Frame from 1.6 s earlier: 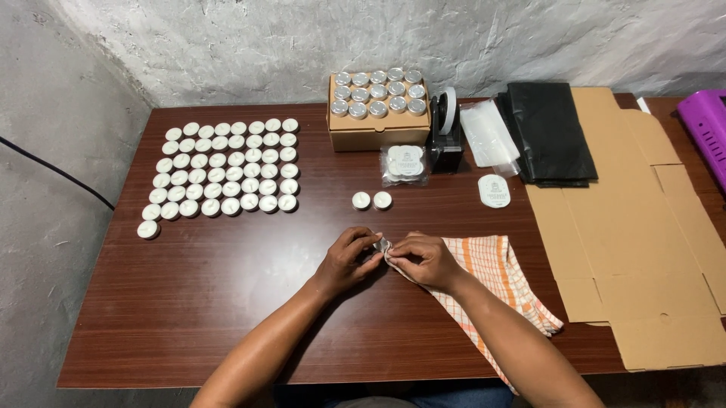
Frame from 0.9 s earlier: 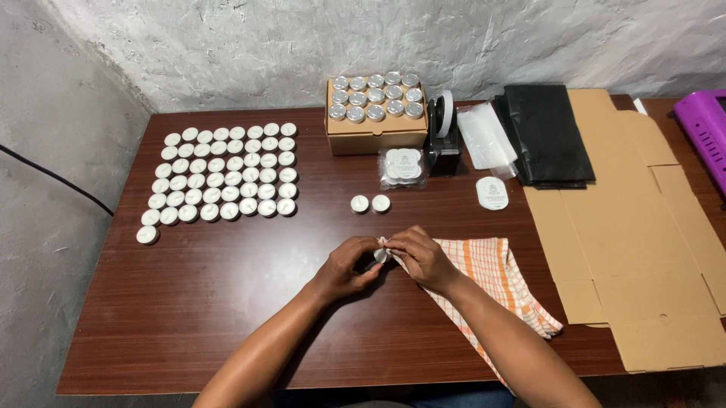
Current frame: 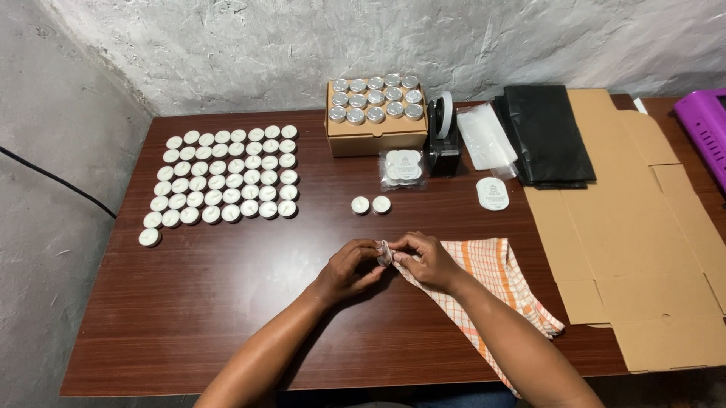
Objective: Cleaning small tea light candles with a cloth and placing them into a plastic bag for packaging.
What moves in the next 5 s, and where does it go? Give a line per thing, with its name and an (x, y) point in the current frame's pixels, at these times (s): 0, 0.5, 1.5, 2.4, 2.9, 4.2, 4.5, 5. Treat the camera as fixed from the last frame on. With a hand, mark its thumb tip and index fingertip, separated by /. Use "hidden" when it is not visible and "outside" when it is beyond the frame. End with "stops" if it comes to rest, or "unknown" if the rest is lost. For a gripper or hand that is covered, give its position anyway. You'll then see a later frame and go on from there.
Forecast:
white tea light candle: (385, 256) (380, 248) (386, 256) (384, 259) (381, 249) (338, 206) stops
left hand: (385, 266)/(381, 254) (382, 260)/(378, 247) (383, 266)/(388, 254) (385, 270)/(380, 260) (383, 259)/(381, 252) (341, 216)/(332, 194) (341, 216)/(329, 192) (236, 212)/(227, 202)
right hand: (392, 259)/(389, 251) (387, 264)/(388, 260) (395, 255)/(391, 252) (394, 257)/(389, 250) (389, 266)/(389, 261) (399, 253)/(398, 246) (401, 254)/(399, 247) (409, 250)/(407, 240)

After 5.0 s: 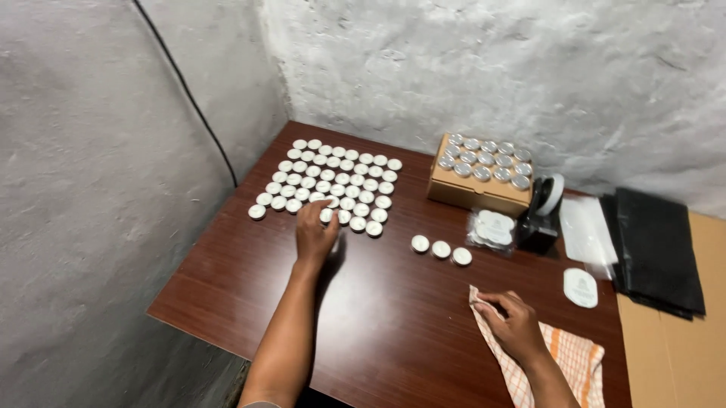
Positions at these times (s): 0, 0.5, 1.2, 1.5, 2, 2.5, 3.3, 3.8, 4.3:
white tea light candle: (256, 211) (257, 210) (262, 204) (327, 207) (417, 250) (446, 279) (452, 293) (456, 296) (458, 301)
orange and white checkered cloth: (547, 365) (549, 355) (548, 351) (549, 356) (555, 373) (557, 377) (550, 372) stops
left hand: (334, 214)/(330, 203) (264, 215)/(244, 200) (271, 208)/(249, 193) (335, 211)/(324, 192) (417, 259)/(420, 235) (443, 287)/(449, 267) (449, 302)/(457, 280) (454, 308)/(462, 288) (453, 310)/(463, 293)
right hand: (477, 308)/(477, 298) (476, 308)/(476, 299) (475, 307)/(476, 296) (475, 305)/(477, 291) (475, 304)/(476, 293) (476, 299)/(475, 290) (459, 307)/(458, 302) (463, 303)/(463, 298) (465, 302)/(464, 296)

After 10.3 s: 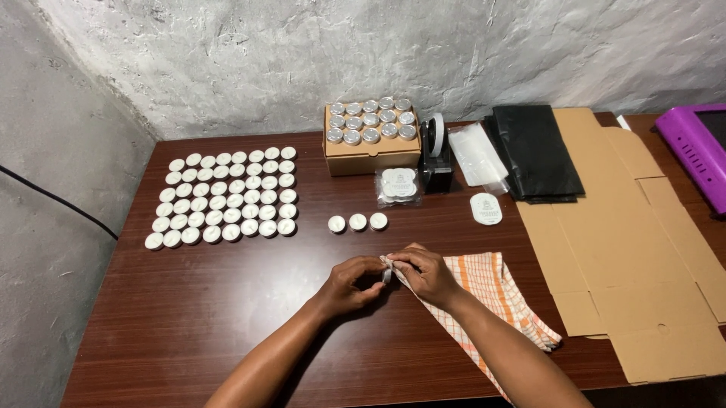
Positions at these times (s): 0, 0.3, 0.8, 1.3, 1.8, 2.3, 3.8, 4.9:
white tea light candle: (387, 274) (384, 270) (384, 269) (383, 268) (385, 270) (384, 269) (378, 263) (372, 256)
left hand: (385, 283)/(385, 267) (383, 280)/(384, 266) (381, 277)/(383, 262) (382, 278)/(382, 262) (385, 283)/(387, 270) (382, 279)/(387, 264) (380, 273)/(374, 259) (374, 266)/(373, 251)
right hand: (395, 262)/(390, 260) (391, 268)/(391, 264) (388, 275)/(390, 272) (390, 271)/(391, 269) (393, 265)/(393, 262) (391, 270)/(390, 269) (391, 280)/(391, 274) (391, 271)/(390, 268)

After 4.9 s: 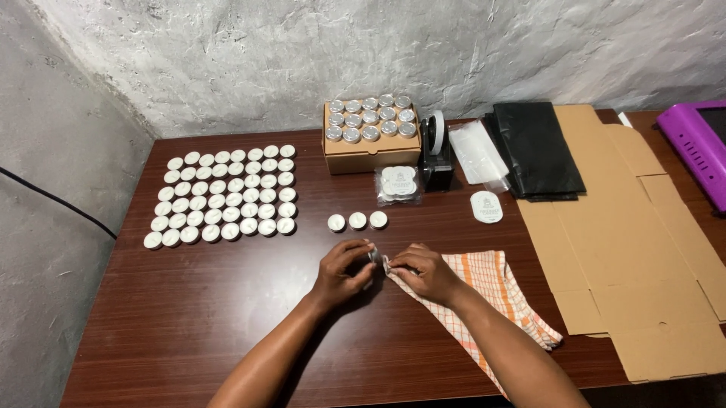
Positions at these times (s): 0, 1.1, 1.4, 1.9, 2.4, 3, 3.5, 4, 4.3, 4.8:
white tea light candle: (372, 255) (316, 225) stops
orange and white checkered cloth: (479, 297) (488, 300) (489, 301) (503, 309) (491, 311) stops
clear plastic bag: (478, 154) (478, 154) (478, 154) (478, 154) (478, 154) (476, 156) (475, 158) (475, 168) (420, 220) (359, 288)
left hand: (373, 265)/(372, 250) (320, 237)/(314, 210) (345, 246)/(345, 231) (343, 261)/(328, 268) (333, 257)/(321, 268) (332, 257)/(319, 267) (332, 257)/(319, 267) (333, 256)/(320, 266) (337, 256)/(323, 263) (358, 268)/(356, 254)
right hand: (391, 270)/(390, 267) (427, 247)/(422, 244) (417, 256)/(416, 248) (452, 242)/(448, 233) (482, 205)/(486, 203) (497, 186)/(500, 186) (500, 187)/(500, 188) (503, 189)/(504, 184) (449, 204)/(444, 196) (373, 255)/(370, 256)

